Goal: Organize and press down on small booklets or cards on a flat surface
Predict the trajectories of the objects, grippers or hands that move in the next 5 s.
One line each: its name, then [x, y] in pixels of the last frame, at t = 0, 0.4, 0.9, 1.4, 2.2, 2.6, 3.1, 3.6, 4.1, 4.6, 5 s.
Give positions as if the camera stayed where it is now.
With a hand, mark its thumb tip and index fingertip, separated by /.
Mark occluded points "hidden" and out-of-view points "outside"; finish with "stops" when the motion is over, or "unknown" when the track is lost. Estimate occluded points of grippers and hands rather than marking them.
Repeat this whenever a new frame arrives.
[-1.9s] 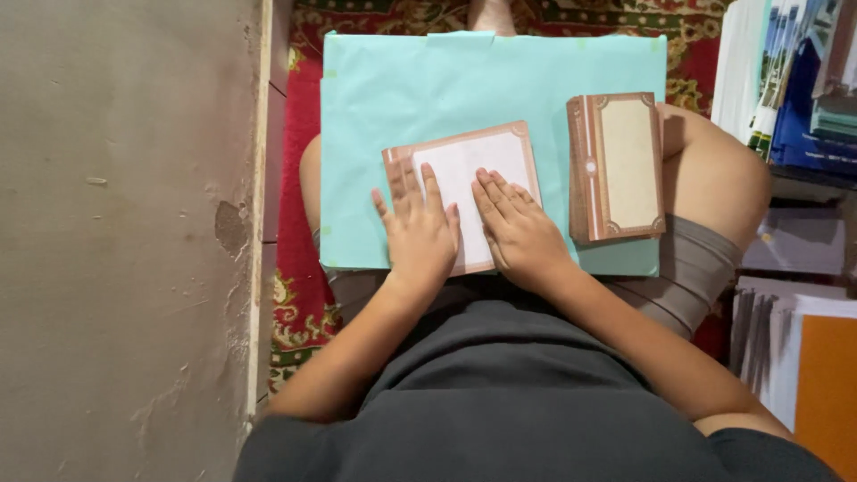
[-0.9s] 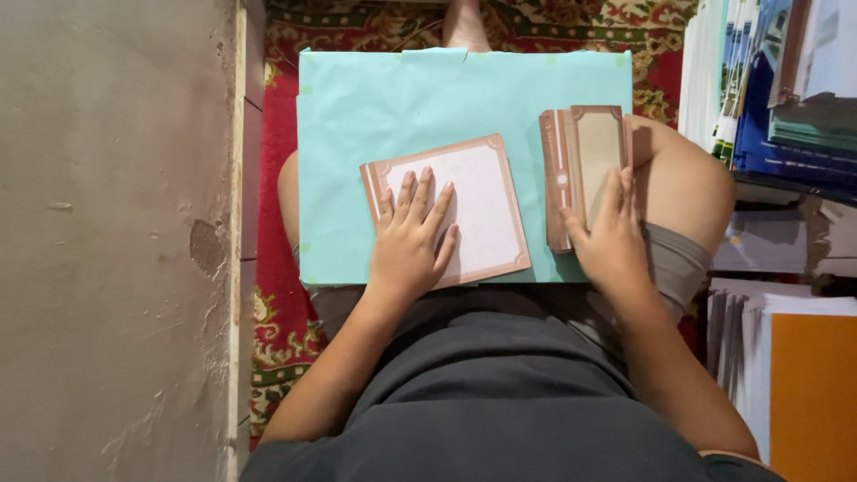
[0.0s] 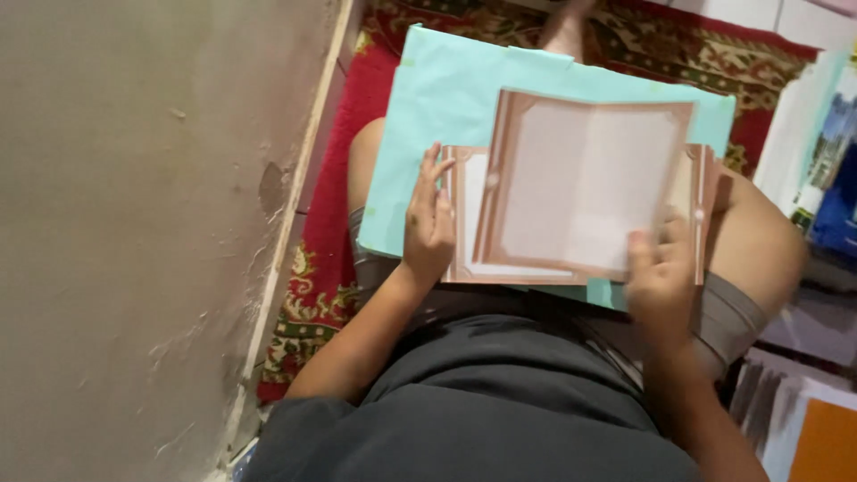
brown-bordered folding card: [584, 185] [518, 206] [515, 205] stops
left hand: [441, 196]/[434, 149] [474, 209]/[445, 154] [465, 206]/[456, 158] [465, 207]/[455, 158] [463, 205]/[457, 160] [462, 204]/[457, 156] [463, 205]/[456, 156] [518, 211]/[522, 164] [521, 240]/[523, 190] [527, 245]/[530, 196] [523, 194]/[521, 149]
right hand: [639, 234]/[656, 207] [567, 238]/[589, 189] [565, 243]/[590, 192] [535, 251]/[531, 210] [511, 227]/[512, 183] [502, 216]/[511, 170] [521, 199]/[536, 156] [533, 209]/[541, 163] stops

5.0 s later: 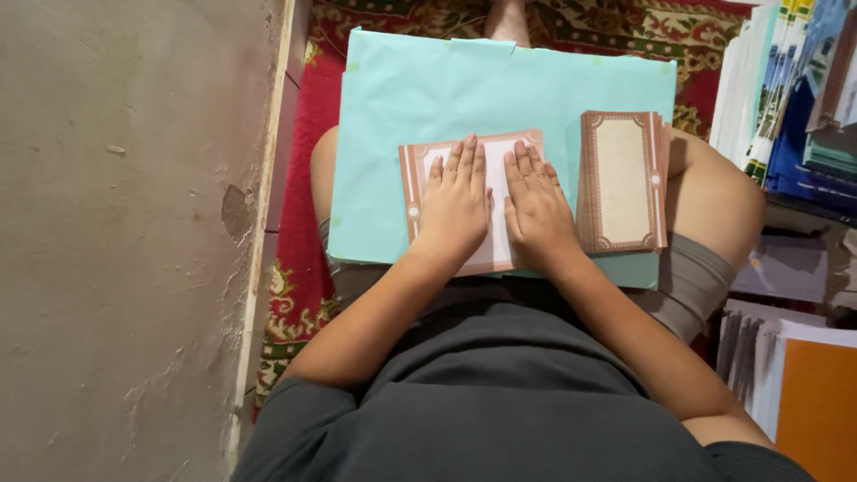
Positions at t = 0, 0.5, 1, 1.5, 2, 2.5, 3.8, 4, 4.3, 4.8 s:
stack of folded brown-bordered cards: [623, 182] [623, 182] [616, 183] [627, 179] [674, 192] [610, 269] [523, 227] [521, 232] [524, 229] [632, 173]
left hand: [489, 189]/[481, 146] [491, 222]/[491, 188] [494, 219]/[491, 191] [648, 216]/[603, 155] [666, 196]/[687, 117] [530, 226]/[539, 203] [498, 241]/[489, 211] [499, 240]/[485, 213] [499, 237]/[487, 215] [485, 207]/[483, 189]
right hand: [507, 202]/[507, 156] [504, 204]/[504, 158] [651, 188]/[679, 169] [663, 186]/[640, 184] [698, 216]/[701, 199] [691, 245]/[628, 234] [520, 238]/[522, 198] [522, 249]/[510, 205] [519, 243]/[515, 211] [624, 190]/[645, 183]

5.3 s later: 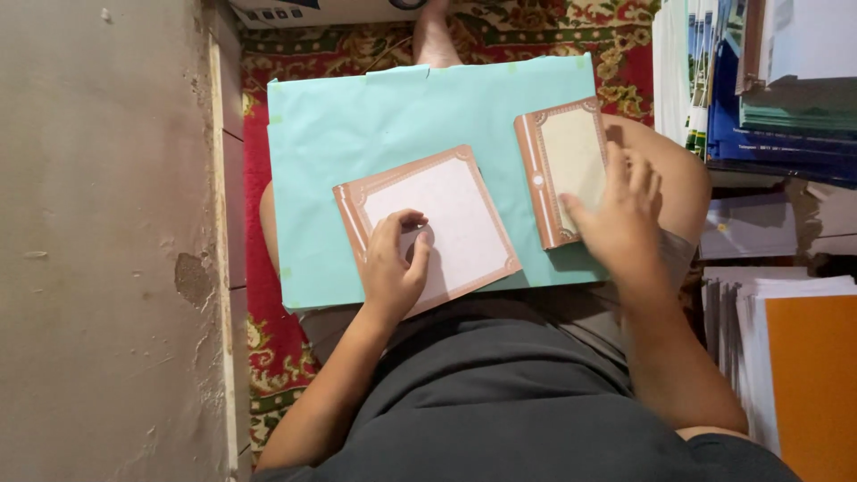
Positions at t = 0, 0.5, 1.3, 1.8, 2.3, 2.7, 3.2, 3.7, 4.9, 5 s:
brown-bordered folding card: [568, 171] [568, 172] [538, 175] [441, 226] [452, 217] [438, 225] [430, 226] [427, 225] stops
left hand: [424, 234]/[421, 218] [461, 307]/[450, 248] [463, 294]/[439, 243] [396, 259]/[368, 223] [392, 242]/[349, 209] [397, 243]/[350, 207] [405, 243]/[357, 203] [406, 247]/[356, 203] [397, 243]/[365, 201] [396, 243]/[365, 202]
right hand: [565, 198]/[609, 143] [547, 206]/[596, 149] [588, 234]/[584, 142] [506, 240]/[497, 190] [508, 230]/[507, 171] [500, 242]/[491, 177] [469, 303]/[464, 210] [461, 303]/[460, 208] [416, 223]/[409, 177] [413, 222]/[409, 167]

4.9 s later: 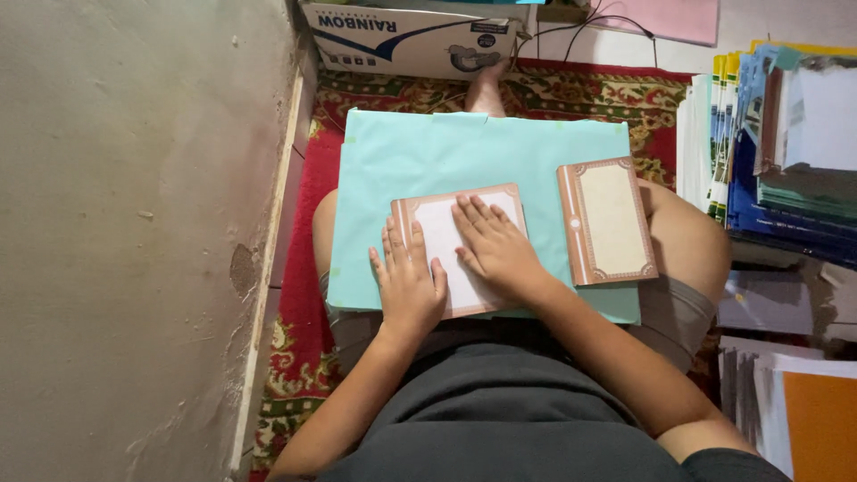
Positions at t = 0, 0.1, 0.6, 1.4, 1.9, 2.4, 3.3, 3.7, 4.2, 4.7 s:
left hand: [436, 263]/[415, 222] [435, 263]/[415, 222] [434, 261]/[410, 223] [483, 257]/[470, 214] [475, 239]/[467, 201] [478, 266]/[472, 225] [487, 253]/[476, 212] [476, 230]/[460, 191] [479, 239]/[466, 200] [486, 273]/[480, 229]
right hand: [455, 248]/[453, 208] [451, 247]/[454, 200] [467, 252]/[475, 205] [491, 245]/[480, 205] [490, 247]/[481, 207] stops

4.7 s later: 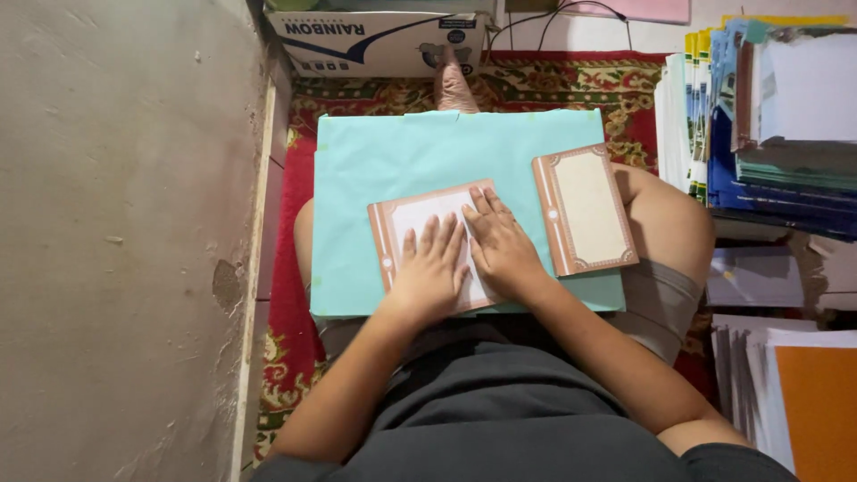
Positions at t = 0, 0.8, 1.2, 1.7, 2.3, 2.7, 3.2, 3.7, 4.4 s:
brown-bordered folding card: [587, 209] [587, 209] [587, 209] [587, 209] [580, 209] [580, 211] [601, 212] [479, 235] [457, 249]
left hand: [469, 270]/[460, 226] [456, 244]/[445, 205] [456, 270]/[449, 228] [455, 270]/[446, 226] [454, 270]/[445, 226] [455, 270]/[445, 228] [452, 272]/[441, 232] [362, 271]/[365, 239] [428, 276]/[393, 232]
right hand: [472, 240]/[463, 208] [471, 241]/[463, 208] [472, 242]/[465, 210] [490, 253]/[485, 220] [550, 239]/[606, 200] [559, 241]/[610, 199] [672, 218]/[671, 235] [551, 249]/[558, 207] [523, 261]/[526, 221]

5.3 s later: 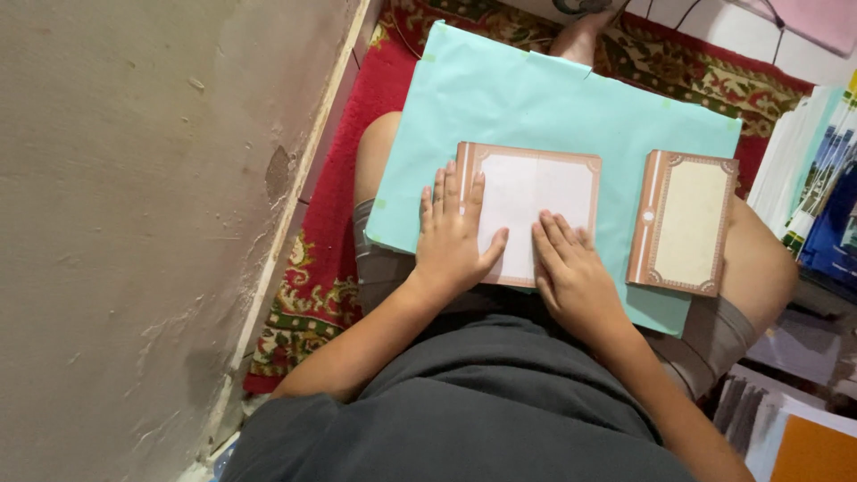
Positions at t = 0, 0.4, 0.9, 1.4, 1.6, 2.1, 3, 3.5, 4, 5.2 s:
left hand: [506, 234]/[480, 174] [509, 235]/[478, 171] [508, 231]/[477, 170] [507, 231]/[476, 170] [507, 231]/[476, 171] [535, 220]/[536, 175] [517, 205]/[523, 164] [513, 204]/[510, 162] [512, 205]/[506, 160] [536, 260]/[546, 212]
right hand: [535, 272]/[530, 226] [535, 249]/[527, 202] [521, 229]/[521, 182] [521, 225]/[525, 178] [541, 240]/[547, 193] [555, 230]/[566, 184] [524, 248]/[534, 207] [521, 248]/[518, 201] [525, 219]/[529, 173] [555, 195]/[562, 151]

